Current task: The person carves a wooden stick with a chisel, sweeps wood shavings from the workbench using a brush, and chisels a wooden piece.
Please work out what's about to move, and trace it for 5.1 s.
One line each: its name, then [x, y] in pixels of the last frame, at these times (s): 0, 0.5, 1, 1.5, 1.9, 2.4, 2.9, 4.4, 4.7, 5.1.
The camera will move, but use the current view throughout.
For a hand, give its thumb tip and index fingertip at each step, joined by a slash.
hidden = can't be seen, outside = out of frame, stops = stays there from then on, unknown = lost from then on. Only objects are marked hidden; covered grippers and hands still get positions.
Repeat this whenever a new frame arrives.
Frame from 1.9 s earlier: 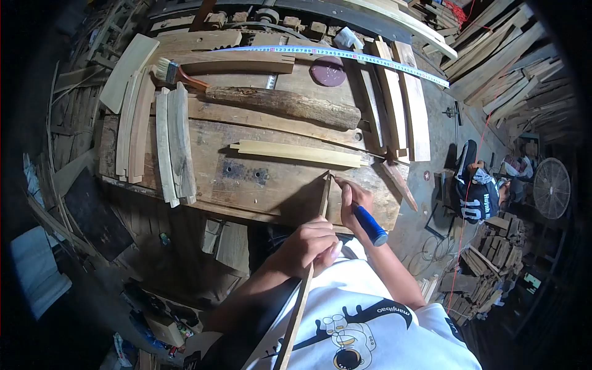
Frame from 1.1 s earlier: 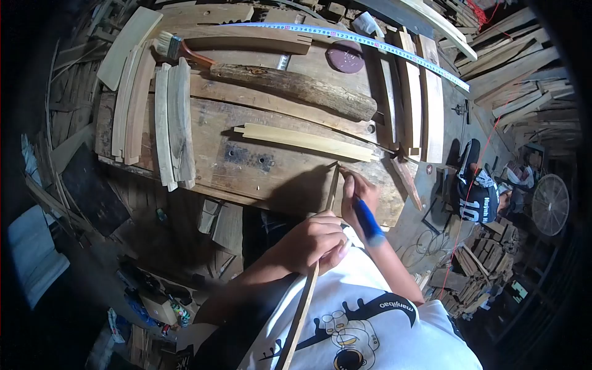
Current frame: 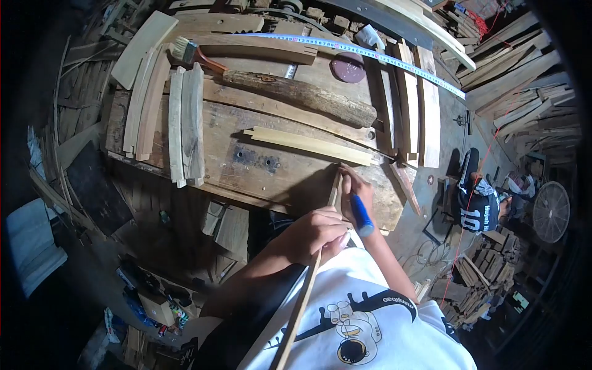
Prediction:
long thin wooden stick: [314, 266] [314, 274] [318, 274] [317, 272] [320, 269] [325, 270] [324, 271] [243, 208] [357, 89] [418, 122]
blue-handled chisel: [355, 199] [358, 218] [356, 222] [354, 209] [367, 217] [357, 213] [369, 214] [327, 185] [361, 185] [389, 197]
left hand: [342, 240]/[333, 241] [345, 254]/[324, 250] [354, 266]/[325, 250] [353, 259]/[328, 248] [353, 251]/[330, 242] [356, 249]/[336, 242] [353, 242]/[338, 241] [347, 191]/[350, 189] [376, 158]/[361, 173] [402, 213]/[391, 182]
right hand: [347, 174]/[342, 167] [348, 193]/[342, 187] [349, 198]/[343, 192] [345, 186]/[340, 181] [359, 191]/[352, 186] [350, 189]/[346, 183] [359, 191]/[351, 188] [326, 195]/[328, 185] [343, 195]/[336, 174] [346, 188]/[352, 174]

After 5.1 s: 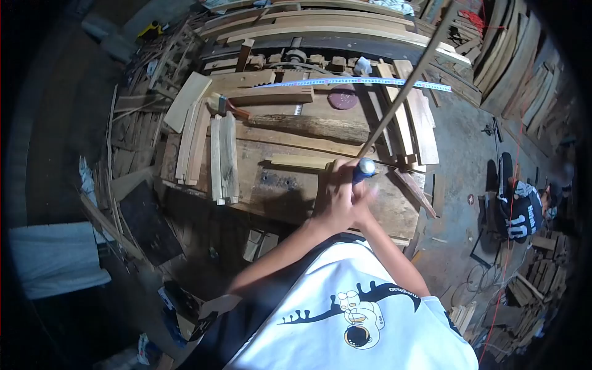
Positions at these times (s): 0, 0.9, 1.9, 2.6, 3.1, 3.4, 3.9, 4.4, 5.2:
long thin wooden stick: [387, 118] [379, 239] [374, 249] [368, 252] [368, 257] [364, 253] stops
blue-handled chisel: [359, 178] [267, 187] [317, 215] [315, 212] [317, 215] [317, 213] [309, 207] [319, 213] [314, 218]
left hand: [375, 191]/[359, 165] [276, 182]/[273, 183] [334, 215]/[322, 221] [332, 218]/[321, 220] [336, 222]/[324, 222] [333, 222]/[324, 219] [324, 208]/[315, 212] [333, 218]/[322, 218] [331, 224]/[317, 226]
right hand: [337, 185]/[342, 175] [344, 220]/[341, 218] [345, 233]/[340, 229] [346, 234]/[342, 230] [350, 234]/[345, 228] [348, 235]/[343, 229] [346, 232]/[342, 229] [348, 236]/[344, 232] [346, 238]/[344, 235]

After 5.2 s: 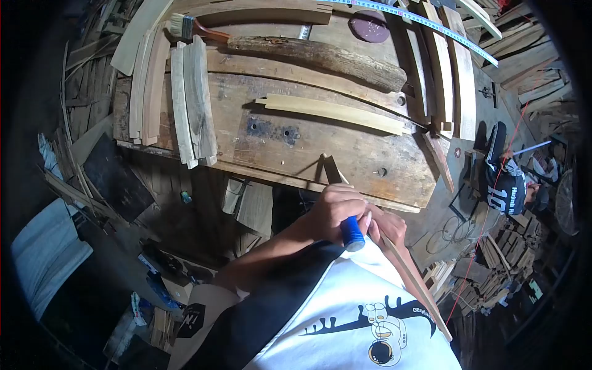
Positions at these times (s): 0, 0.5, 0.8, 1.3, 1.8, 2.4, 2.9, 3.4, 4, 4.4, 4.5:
blue-handled chisel: [343, 205] [341, 200] [336, 195] [334, 191] [308, 182] [309, 154] [363, 199] [366, 197] [363, 197] stops
left hand: [366, 215]/[348, 218] [364, 207]/[344, 209] [360, 200]/[342, 201] [357, 193]/[341, 198] [318, 186]/[315, 168] [328, 145]/[320, 141] [390, 225]/[375, 214] [397, 221]/[380, 210] [388, 221]/[377, 210] [392, 219]/[373, 207] [393, 219]/[372, 208]
right hand: [371, 219]/[368, 215] [373, 215]/[369, 210] [373, 217]/[369, 213] [372, 215]/[368, 211] [369, 215]/[367, 206] [369, 214]/[368, 205] [362, 220]/[364, 203] [363, 224]/[368, 218] stops

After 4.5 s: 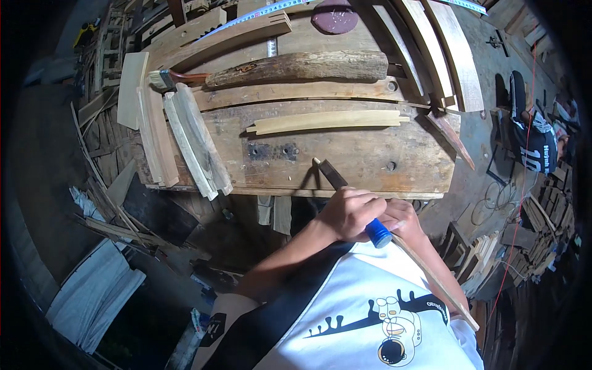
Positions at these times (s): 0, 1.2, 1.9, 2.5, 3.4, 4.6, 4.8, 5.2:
blue-handled chisel: [357, 205] [338, 205] [340, 210] [340, 213] [341, 207] [330, 210] [327, 219] [330, 216]
left hand: [394, 224]/[370, 215] [373, 216]/[349, 213] [372, 224]/[355, 219] [374, 231]/[352, 225] [373, 222]/[355, 218] [364, 221]/[344, 220] [361, 231]/[340, 230] [365, 231]/[342, 228]
right hand: [378, 227]/[376, 219] [372, 225]/[370, 215] [371, 227]/[364, 213] [368, 230]/[361, 213] [369, 228]/[364, 216] [365, 228]/[357, 216] stops

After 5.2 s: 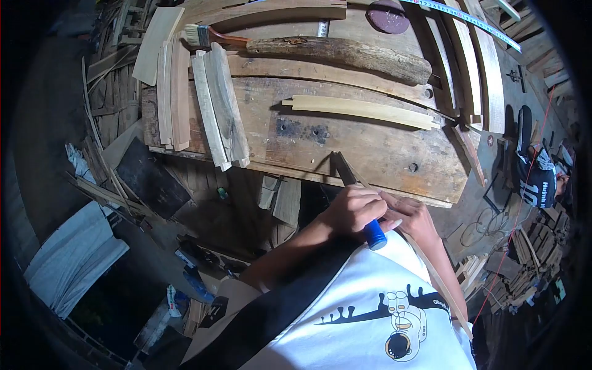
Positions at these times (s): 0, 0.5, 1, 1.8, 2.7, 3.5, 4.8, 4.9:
long thin wooden stick: [411, 242] [411, 242] [410, 240] [406, 232] [361, 95] [341, 69] [325, 68] [325, 68]
blue-handled chisel: [361, 203] [364, 202] [361, 208] [352, 197] [313, 147] [310, 135] stops
left hand: [392, 223]/[371, 216] [395, 221]/[379, 213] [392, 230]/[373, 222] [385, 209]/[364, 207] [335, 157]/[332, 142] [323, 155]/[323, 136] [233, 64]/[233, 53] [233, 54]/[238, 41]
right hand: [389, 223]/[381, 209] [387, 225]/[382, 209] [386, 226]/[383, 217] [387, 223]/[379, 213] [311, 66]/[295, 66] [285, 72]/[287, 75] [350, 164]/[355, 161] [350, 165]/[355, 161]

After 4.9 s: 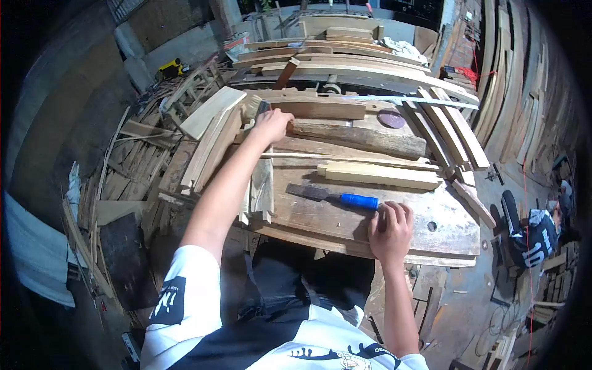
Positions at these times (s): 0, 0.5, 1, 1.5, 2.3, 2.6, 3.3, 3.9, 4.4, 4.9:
long thin wooden stick: [350, 157] [350, 157] [350, 157] [350, 157] [345, 151] [334, 146] [343, 149] [336, 145] [324, 139] [324, 139]
orange-handled paintbrush: [268, 113] [265, 110] [342, 169] [426, 114] [402, 130] [392, 129] [366, 126] [379, 125] [391, 125] [393, 133]
left hand: [283, 126]/[289, 119] [268, 109]/[269, 106] [328, 178]/[327, 168] [324, 133]/[318, 116] [341, 162]/[328, 148] [341, 148]/[325, 139] [337, 139]/[334, 133] [332, 133]/[327, 121] [284, 87]/[243, 48] [189, 125]/[161, 68]
right hand: [378, 215]/[383, 209] [380, 218]/[382, 212] [315, 186]/[327, 152] [416, 99]/[419, 101] [386, 84]/[402, 96] [366, 85]/[381, 96] [365, 79]/[373, 93] [380, 91]/[388, 94] [363, 82]/[374, 88] [362, 89]/[373, 92]

